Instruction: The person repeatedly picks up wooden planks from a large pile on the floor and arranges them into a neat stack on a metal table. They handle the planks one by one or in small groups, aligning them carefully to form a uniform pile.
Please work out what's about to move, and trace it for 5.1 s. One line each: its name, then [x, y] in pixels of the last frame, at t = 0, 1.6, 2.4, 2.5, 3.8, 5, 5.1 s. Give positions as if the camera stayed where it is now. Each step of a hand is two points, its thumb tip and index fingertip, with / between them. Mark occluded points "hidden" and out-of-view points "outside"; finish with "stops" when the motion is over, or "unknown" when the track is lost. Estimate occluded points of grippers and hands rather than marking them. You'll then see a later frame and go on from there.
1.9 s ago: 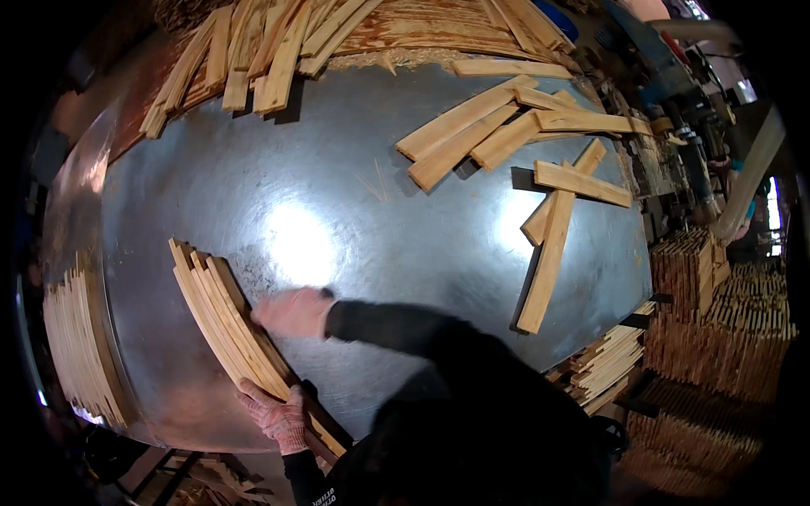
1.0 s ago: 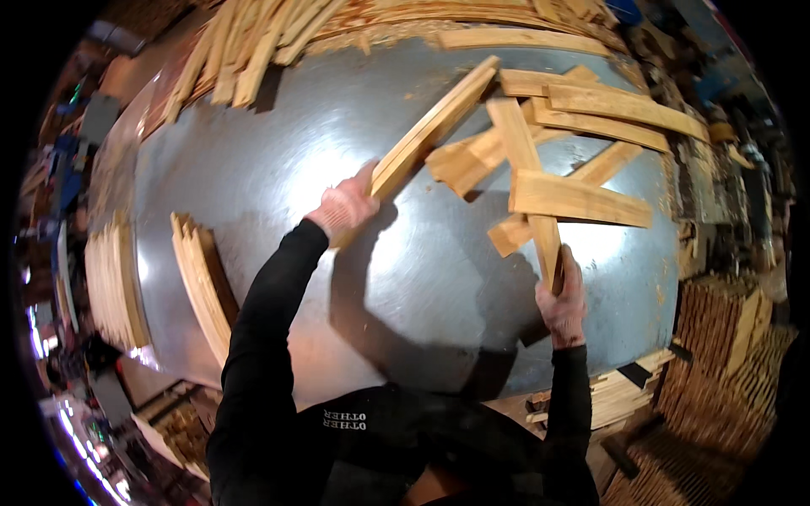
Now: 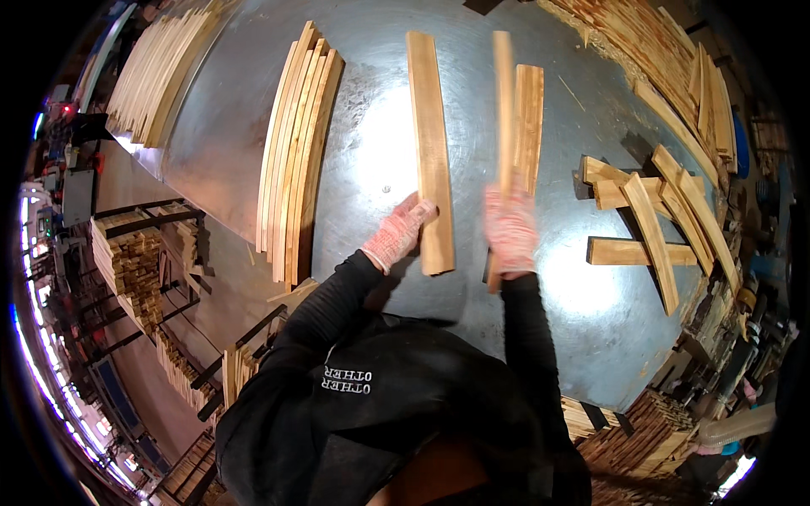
wooden plank: [430, 152] [237, 70] [268, 81] [268, 81] [268, 81] hidden hidden
wooden plank: [505, 152] [403, 126] [306, 149] [306, 149] [306, 149] hidden hidden
wooden plank: [528, 152] [451, 77] [451, 77] [504, 122] [455, 79] [556, 165] [564, 189]
wooden plank: [654, 240] [654, 240] [654, 240] [654, 240] [654, 240] [654, 240] [638, 228]
left hand: [435, 212]/[433, 203] [242, 127]/[238, 140] [261, 123]/[261, 116] [255, 122]/[252, 114] [462, 186]/[479, 185] [494, 181]/[497, 178] [503, 201]/[505, 194]
right hand: [488, 193]/[515, 178] [400, 194]/[423, 152] [419, 166]/[460, 131] [496, 162]/[551, 153] [529, 156]/[557, 116] [560, 186]/[589, 187] [616, 215]/[649, 229]

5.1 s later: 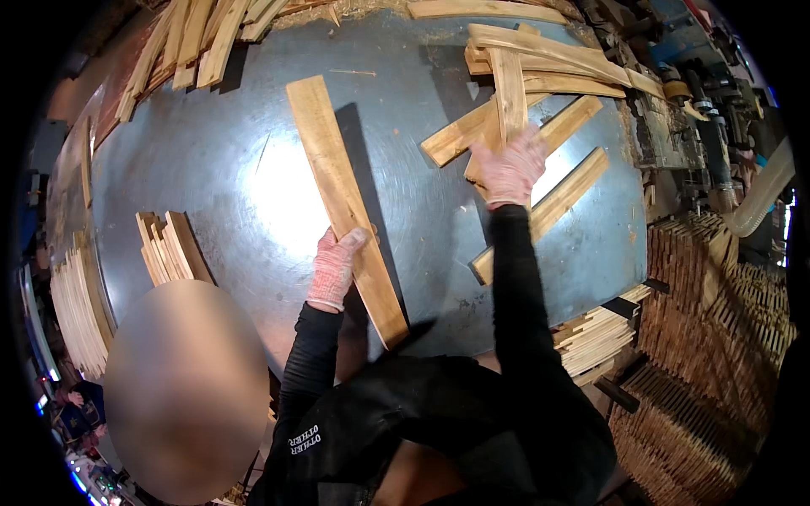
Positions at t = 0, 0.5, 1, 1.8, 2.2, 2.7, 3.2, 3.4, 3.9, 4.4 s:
wooden plank: [343, 209] [332, 185] [199, 244] hidden hidden hidden hidden hidden hidden hidden
wooden plank: [511, 126] [334, 242] [197, 272] hidden hidden hidden hidden hidden hidden hidden
small bundle of wooden planks: [551, 63] [551, 63] [484, 66] [421, 196] [347, 248] [309, 276] [294, 280] [285, 290] [274, 302] [283, 308]
left hand: [354, 229]/[356, 218] [337, 237]/[340, 235] [235, 298]/[205, 296] [446, 233]/[420, 228] [367, 274]/[361, 260] [332, 300]/[342, 280] [334, 300]/[319, 280] [313, 316]/[307, 295] [309, 312]/[312, 299] [343, 346]/[337, 325]
right hand: [466, 143]/[511, 124] [404, 181]/[401, 140] [460, 54]/[456, 44] [444, 218]/[465, 180] [368, 287]/[377, 235] [359, 279]/[355, 258] [345, 275]/[348, 261] [351, 266]/[341, 268] [323, 301]/[320, 274] [341, 294]/[328, 292]

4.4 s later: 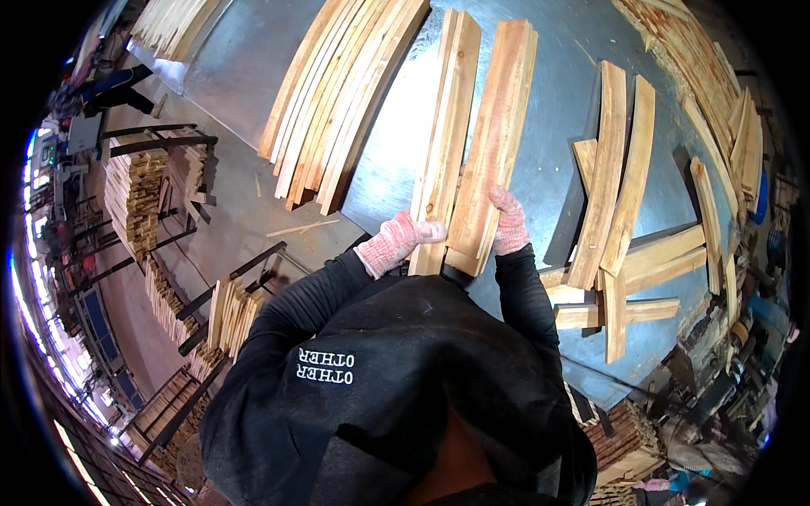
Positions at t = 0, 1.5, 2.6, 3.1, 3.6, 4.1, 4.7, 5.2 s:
large stack of wooden planks: [339, 95] [365, 72] [379, 74] [379, 62] [370, 56] [304, 43] [389, 72] outside
wooden plank: hidden hidden hidden hidden [407, 49] [333, 9] [267, 5] [267, 5]
left hand: [444, 225]/[436, 204] [337, 39]/[333, 30] [336, 55]/[339, 57] [366, 9]/outside outside outside [318, 33]/[303, 16] outside
right hand: [494, 189]/[470, 176] [452, 40]/[451, 54] [422, 97]/[458, 95] [445, 57]/[473, 58] [391, 101]/[434, 81] [360, 33]/outside [445, 64]/[473, 65] outside

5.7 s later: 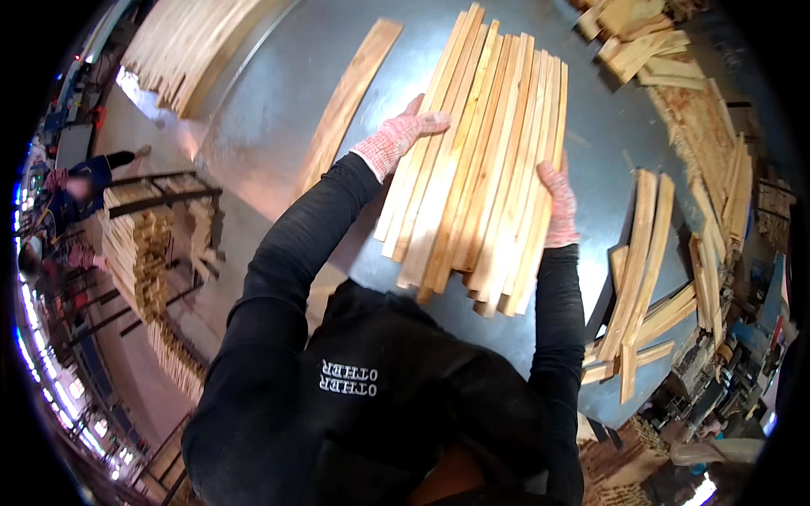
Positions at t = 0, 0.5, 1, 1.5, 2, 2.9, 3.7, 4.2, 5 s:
large stack of wooden planks: [483, 164] [460, 176] [456, 174] [456, 174] [456, 174] [456, 174] [459, 176] [284, 88] [238, 67]
wooden plank: [342, 108] [342, 108] [342, 108] [350, 114] [319, 99] [297, 113] [334, 117] [205, 94] [176, 90]
yellowish wooden plank: [461, 145] [445, 166] [455, 154] [561, 57] [333, 128] [307, 119] [355, 122] [217, 95] hidden
left hand: [449, 118]/[432, 96] [461, 104]/[445, 74] [497, 63]/[488, 21] [348, 182]/[321, 138] [312, 162]/[310, 141] [291, 143]/[280, 127] [333, 168]/[318, 138] [205, 128]/[198, 112] [179, 71]/[164, 59]
right hand: [548, 163]/[555, 140] [501, 213]/[524, 201] [447, 198]/[487, 163] [615, 32]/[596, 3] [327, 133]/[323, 126] [575, 129]/[584, 110] [500, 201]/[510, 197] [312, 95]/[347, 78] [386, 180]/[416, 164]

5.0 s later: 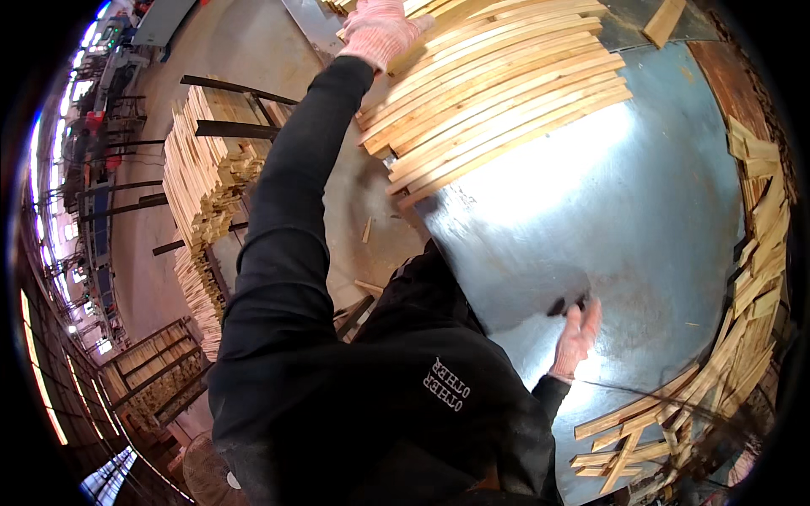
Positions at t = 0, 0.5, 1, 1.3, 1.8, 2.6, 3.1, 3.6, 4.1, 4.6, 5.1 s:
wooden plank: [405, 44] [506, 45] [506, 45] [506, 45] [506, 45] [506, 45] hidden hidden hidden hidden hidden
bundle of wooden planks: hidden [640, 406] [649, 404] [660, 379] [655, 393] [622, 366] [622, 353] [618, 344] [610, 327] [628, 376] [628, 376]
wooden plank: hidden [624, 460] [624, 460] [624, 460] [624, 460] [624, 460] [624, 460] [656, 427] [686, 406] [625, 473] [638, 419]
pale wooden plank: hidden [698, 403] [698, 403] [698, 403] [698, 403] [698, 403] [698, 403] [698, 403] [706, 354] [664, 433] [657, 396]
reddish wooden plank: hidden [723, 329] [723, 329] [723, 329] [723, 329] [723, 329] [723, 329] [723, 329] [723, 329] [673, 407] [672, 376]
left hand: [431, 27]/outside [560, 398]/[575, 378] [637, 397]/[640, 376] [675, 378]/[677, 361] [636, 405]/[634, 388] [611, 394]/[610, 371] [592, 384]/[593, 357] [581, 386]/[596, 356] [556, 385]/[569, 360] [625, 455]/[633, 434] [608, 431]/[602, 420]
right hand: [577, 312]/[598, 305] [599, 411]/[617, 426] [669, 413]/[682, 420] [689, 386]/[701, 384] [642, 418]/[658, 418] [624, 413]/[644, 415] [602, 393]/[615, 376] [647, 423]/[667, 417] [675, 399]/[697, 399] [648, 454]/[649, 432] [619, 405]/[653, 408]

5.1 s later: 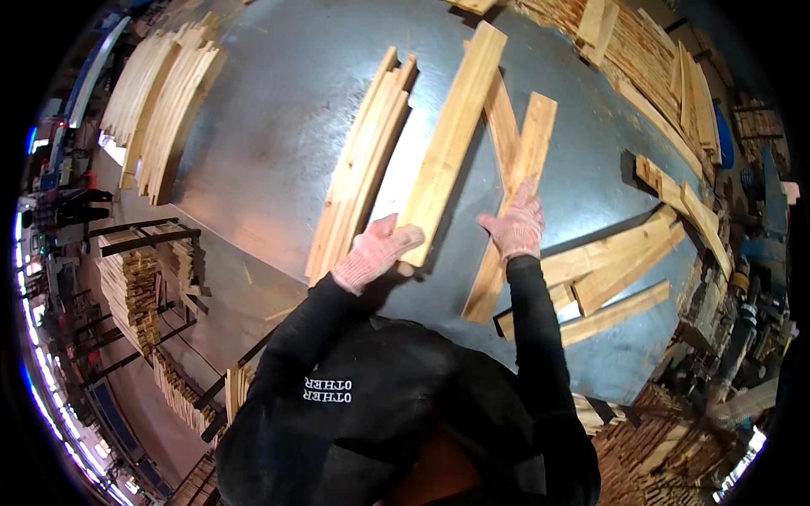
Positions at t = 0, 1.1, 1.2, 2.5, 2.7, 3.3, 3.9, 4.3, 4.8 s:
wooden plank: [516, 202] [429, 186] [416, 178] hidden hidden hidden hidden hidden hidden
pale wooden plank: [453, 142] [318, 121] stops
reddish wooden plank: [502, 126] [418, 166] [418, 159] hidden hidden hidden hidden hidden hidden
wooden plank: hidden hidden hidden [464, 207] [500, 209] [587, 219] [579, 295] [484, 212] [441, 193]
knotty wooden plank: [607, 250] [607, 250] [607, 250] [570, 268] [557, 286] stops
wooden plank: [616, 314] [616, 314] [616, 314] [616, 314] [616, 314] [616, 314] [616, 314] [604, 318] [561, 240]
left hand: [419, 231]/[419, 233] [375, 264]/[361, 238] [359, 258]/[336, 227] [450, 228]/[455, 214] [453, 242]/[454, 227] [523, 235]/[542, 196] [541, 358]/[533, 340] [456, 207]/[495, 222] [441, 216]/[433, 206]
right hand: [492, 219]/[536, 180] [425, 169]/[440, 180] [401, 177]/[412, 182] [508, 303]/[535, 284] [546, 305]/[592, 285] [537, 449]/[535, 451] [602, 403]/[612, 400] [565, 318]/[591, 331] [527, 293]/[535, 271]

